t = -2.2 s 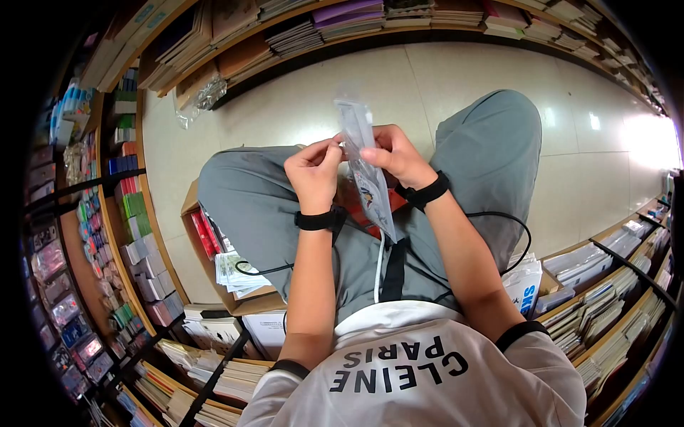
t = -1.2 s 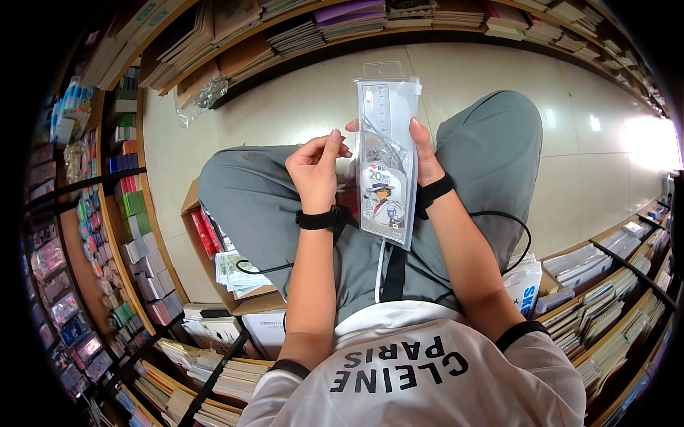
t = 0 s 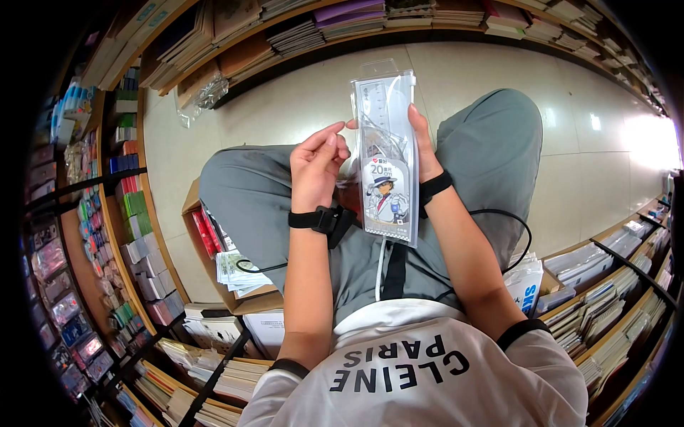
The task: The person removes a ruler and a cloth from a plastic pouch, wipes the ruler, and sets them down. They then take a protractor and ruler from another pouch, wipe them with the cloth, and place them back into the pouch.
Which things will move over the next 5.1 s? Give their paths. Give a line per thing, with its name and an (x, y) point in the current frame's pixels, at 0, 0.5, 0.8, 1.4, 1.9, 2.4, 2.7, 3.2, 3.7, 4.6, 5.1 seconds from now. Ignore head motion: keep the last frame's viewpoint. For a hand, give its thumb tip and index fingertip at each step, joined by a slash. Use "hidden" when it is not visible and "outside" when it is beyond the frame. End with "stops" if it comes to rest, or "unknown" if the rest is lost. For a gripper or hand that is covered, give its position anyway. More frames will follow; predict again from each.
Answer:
clear ruler-set pouch with cartoon print: (386, 157) (395, 153) (392, 148) (328, 117) (322, 121) (330, 121) (332, 120) (322, 120) (272, 131) (320, 117) (339, 116)
purple cloth: hidden hidden hidden (387, 147) (366, 140) (358, 135) (362, 142) (359, 161) (324, 130) (362, 169) (379, 171)
left hand: (334, 138)/(343, 127) (348, 138)/(359, 155) (349, 137)/(370, 155) (322, 129)/(337, 126) (304, 131)/(322, 126) (338, 129)/(340, 131) (342, 131)/(342, 131) (327, 133)/(332, 131) (280, 142)/(288, 138) (309, 143)/(323, 133) (317, 153)/(336, 136)
right hand: (416, 100)/(361, 105) (431, 92)/(372, 91) (433, 93)/(388, 85) (375, 116)/(371, 107) (363, 138)/(359, 111) (362, 136)/(364, 132) (361, 141)/(366, 135) (362, 129)/(361, 128) (353, 148)/(349, 143) (345, 154)/(336, 164) (385, 117)/(368, 120)

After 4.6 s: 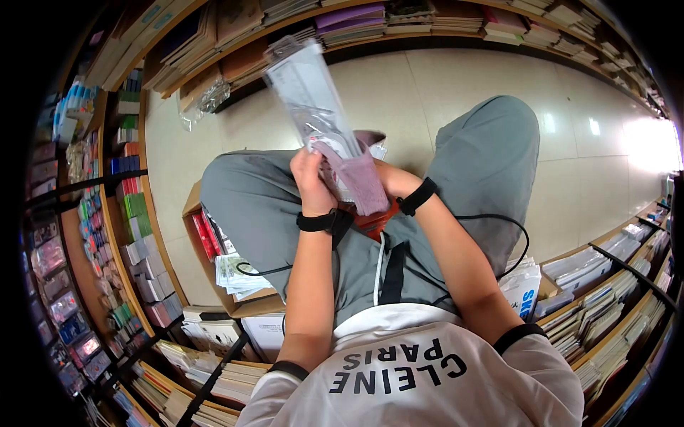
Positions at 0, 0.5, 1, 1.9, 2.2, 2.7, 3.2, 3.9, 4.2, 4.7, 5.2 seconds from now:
clear ruler-set pouch with cartoon print: (322, 124) (340, 123) (296, 135) (341, 120) (372, 147) (291, 139) (355, 135) (401, 143) (366, 120) (369, 118) (364, 123)
purple cloth: (361, 175) (378, 177) (390, 117) (363, 134) (407, 112) (330, 134) (403, 135) (427, 107) (393, 95) (420, 119) (401, 120)
left hand: (310, 149)/(324, 139) (318, 159)/(336, 143) (280, 144)/(296, 133) (343, 136)/(355, 127) (358, 142)/(384, 145) (270, 150)/(295, 127) (357, 140)/(325, 124) (399, 184)/(404, 142) (380, 164)/(371, 119) (380, 129)/(380, 128) (376, 135)/(377, 134)
right hand: (345, 160)/(336, 169) (385, 124)/(368, 127) (415, 111)/(393, 100) (363, 144)/(349, 131) (394, 115)/(379, 105) (351, 169)/(345, 167) (405, 129)/(390, 130) (408, 113)/(400, 103) (387, 128)/(378, 115) (400, 122)/(393, 131) (385, 119)/(392, 146)

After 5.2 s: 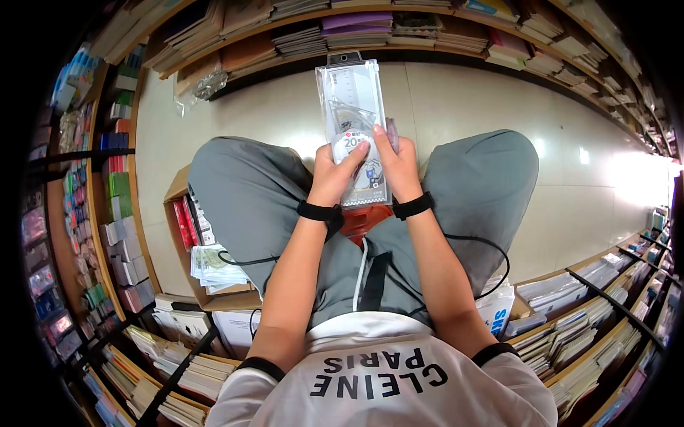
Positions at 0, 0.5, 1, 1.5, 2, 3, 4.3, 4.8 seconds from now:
left hand: (365, 145)/(366, 144) (347, 139)/(362, 146) (359, 148)/(363, 150) (356, 143)/(364, 148) (356, 142)/(364, 147) (362, 150)/(365, 149) (336, 140)/(361, 149) (352, 141)/(364, 149)

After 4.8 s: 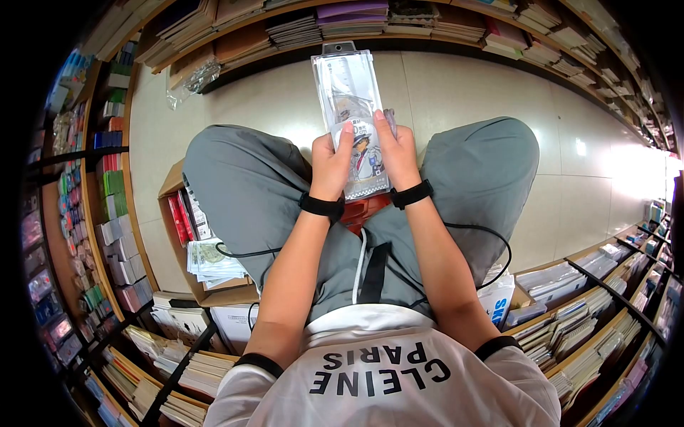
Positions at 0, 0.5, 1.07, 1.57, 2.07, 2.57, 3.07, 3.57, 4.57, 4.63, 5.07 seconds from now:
clear ruler-set pouch with cartoon print: (352, 124) (365, 129) (374, 144) (373, 145) (370, 144) (364, 137) stops
purple cloth: (390, 121) (403, 126) (410, 136) (411, 135) (408, 135) (403, 130) (397, 126) (399, 137) stops
left hand: (350, 126)/(363, 134) (342, 121)/(367, 139) (356, 134)/(370, 161) (355, 135)/(367, 160) (352, 134)/(367, 158) (345, 126)/(365, 151) (341, 127)/(362, 141) (341, 129)/(359, 152) stops
right hand: (379, 116)/(376, 146) (376, 128)/(375, 128) (379, 148)/(377, 136) (377, 148)/(375, 135) (375, 147)/(373, 134) (382, 117)/(370, 135) (374, 124)/(372, 136) (369, 141)/(371, 141) stops

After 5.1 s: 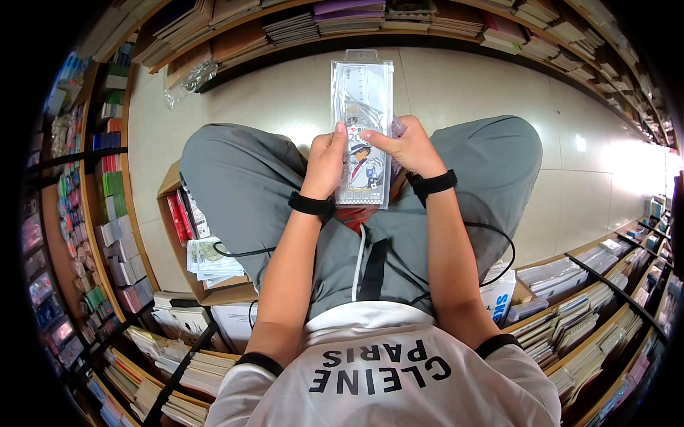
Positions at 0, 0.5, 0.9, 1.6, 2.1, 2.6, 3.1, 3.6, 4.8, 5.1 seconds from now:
clear ruler-set pouch with cartoon print: (361, 132) (286, 101) (307, 102) (339, 100) (357, 96) (345, 100) (344, 101) (336, 95) (334, 140) (336, 137)
purple cloth: (397, 131) (382, 143) (373, 151) (396, 146) (407, 147) (404, 149) (405, 152) (399, 144) (405, 197) (405, 200)
left hand: (340, 123)/(358, 145) (283, 112)/(301, 117) (295, 111)/(305, 109) (266, 117)/(269, 119) (283, 116)/(286, 118) (263, 118)/(266, 123) (260, 119)/(264, 120) (256, 119)/(259, 123) (244, 165)/(250, 163) (248, 161)/(253, 160)
right hand: (366, 135)/(367, 133) (375, 120)/(384, 131) (379, 114)/(375, 115) (420, 100)/(414, 99) (441, 98)/(434, 93) (434, 102)/(426, 96) (435, 104)/(426, 99) (427, 94)/(418, 90) (438, 144)/(426, 139) (438, 146)/(423, 143)

